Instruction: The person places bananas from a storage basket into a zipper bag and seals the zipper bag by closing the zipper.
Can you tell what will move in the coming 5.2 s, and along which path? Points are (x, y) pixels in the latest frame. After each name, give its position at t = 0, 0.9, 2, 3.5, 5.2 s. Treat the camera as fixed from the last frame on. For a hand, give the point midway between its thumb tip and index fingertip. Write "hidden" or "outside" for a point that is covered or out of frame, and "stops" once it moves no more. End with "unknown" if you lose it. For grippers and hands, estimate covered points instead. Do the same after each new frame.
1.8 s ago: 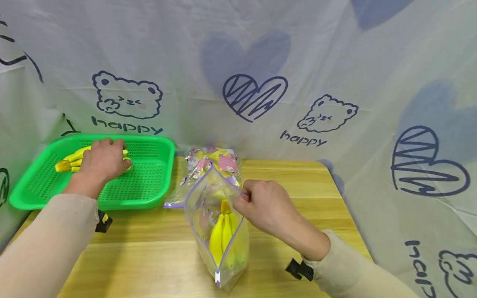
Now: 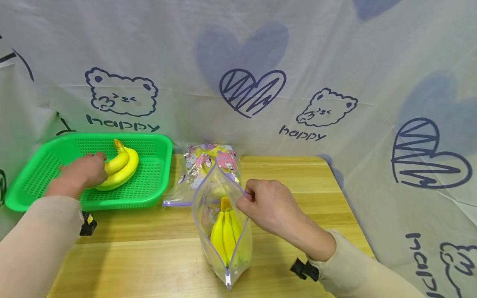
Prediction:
clear printed zipper bag with purple zip: (223, 226) (229, 225) (248, 227) (234, 249) (225, 243)
yellow banana bunch: hidden (114, 167) (152, 167) (198, 232) hidden
yellow banana bunch: (227, 233) (231, 228) (249, 234) (243, 253) (232, 252)
right hand: (248, 201) (264, 191) (266, 186) (236, 207) (234, 213)

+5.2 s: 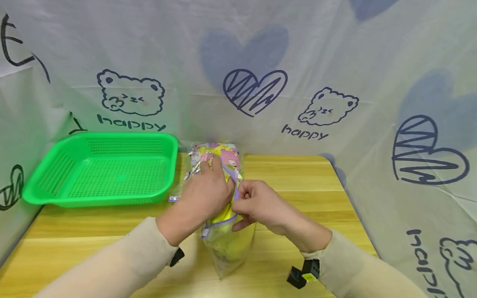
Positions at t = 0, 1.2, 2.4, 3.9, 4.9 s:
clear printed zipper bag with purple zip: (227, 233) (236, 216) (239, 221) (222, 216) (218, 214)
yellow banana bunch: hidden (240, 193) (241, 208) (219, 201) (214, 198)
yellow banana bunch: (234, 242) (241, 228) (244, 232) (222, 232) (218, 230)
right hand: (236, 205) (256, 172) (256, 171) (271, 189) (270, 187)

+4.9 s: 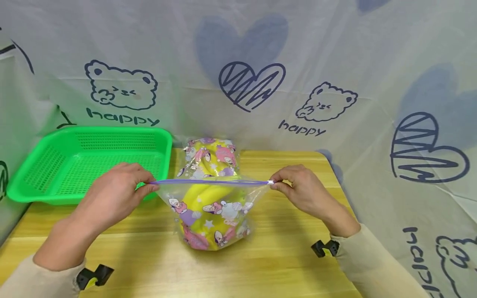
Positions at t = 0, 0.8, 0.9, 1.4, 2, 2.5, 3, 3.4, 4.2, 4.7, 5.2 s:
yellow banana bunch: (209, 197) (211, 193) (211, 194) (210, 193) (210, 192) (207, 193) (213, 188) hidden hidden hidden hidden
left hand: (159, 187) (159, 183) (159, 183) (157, 182) (158, 181) (158, 180) (187, 170) (249, 178) (245, 177) (245, 178) (237, 179)
right hand: (267, 185) (266, 181) (267, 181) (266, 182) (265, 180) (266, 180) (264, 179) (260, 179) (262, 180) (255, 180) (261, 181)

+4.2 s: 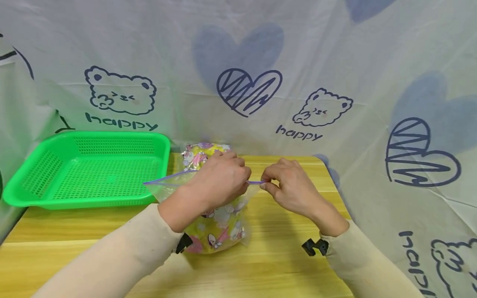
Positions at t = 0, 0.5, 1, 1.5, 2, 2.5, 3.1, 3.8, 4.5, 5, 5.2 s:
clear printed zipper bag with purple zip: (213, 218) (212, 219) (213, 219) (213, 218) (211, 217) (214, 218) (214, 217) (217, 217) (225, 217) (233, 217) (235, 217)
yellow banana bunch: hidden hidden hidden (220, 201) (215, 200) (217, 199) (214, 200) (217, 200) (228, 200) (237, 205) (240, 205)
yellow banana bunch: (212, 231) (211, 232) (212, 232) (212, 233) (211, 232) (213, 233) (213, 232) (215, 232) (220, 232) (227, 235) (230, 235)
left hand: (242, 180) (242, 182) (234, 183) (219, 183) (216, 184) (209, 184) (194, 185) (173, 184) (201, 177) (228, 169) (228, 167)
right hand: (259, 183) (252, 184) (258, 185) (261, 187) (258, 187) (262, 187) (263, 187) (267, 186) (254, 193) (263, 204) (266, 205)

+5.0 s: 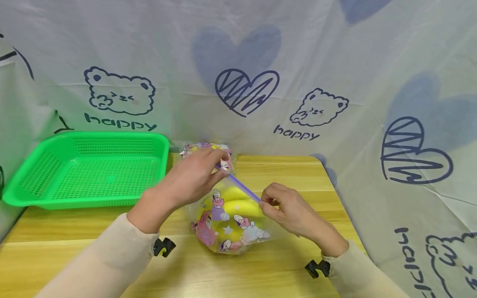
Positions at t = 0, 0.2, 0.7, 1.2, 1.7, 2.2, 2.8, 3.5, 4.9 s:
clear printed zipper bag with purple zip: (231, 215) (234, 215) (233, 216) (233, 216) (244, 223) (257, 228) (252, 224) (267, 246) (281, 204)
yellow banana bunch: (236, 203) (238, 203) (237, 202) (236, 203) (245, 211) (261, 220) (255, 220) (272, 246) (276, 203)
yellow banana bunch: (225, 233) (229, 232) (227, 233) (226, 234) (232, 241) (245, 242) hidden hidden hidden
left hand: (227, 167) (227, 166) (218, 178) (216, 179) (218, 190) (239, 221) (252, 235) (252, 233) (210, 192)
right hand: (260, 202) (264, 203) (260, 202) (251, 201) (266, 201) (287, 214) (258, 195) (281, 235) (269, 191)

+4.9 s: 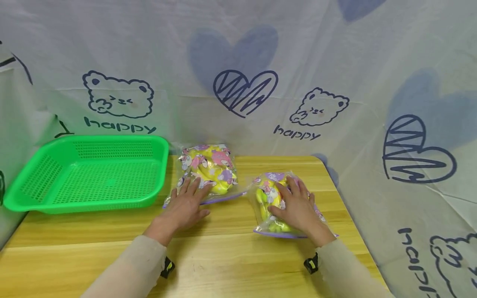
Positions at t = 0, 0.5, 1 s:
clear printed zipper bag with purple zip: (282, 205) (276, 178) (273, 174)
yellow banana bunch: (277, 204) (271, 176) (267, 172)
right hand: (269, 192) (263, 170) (261, 165)

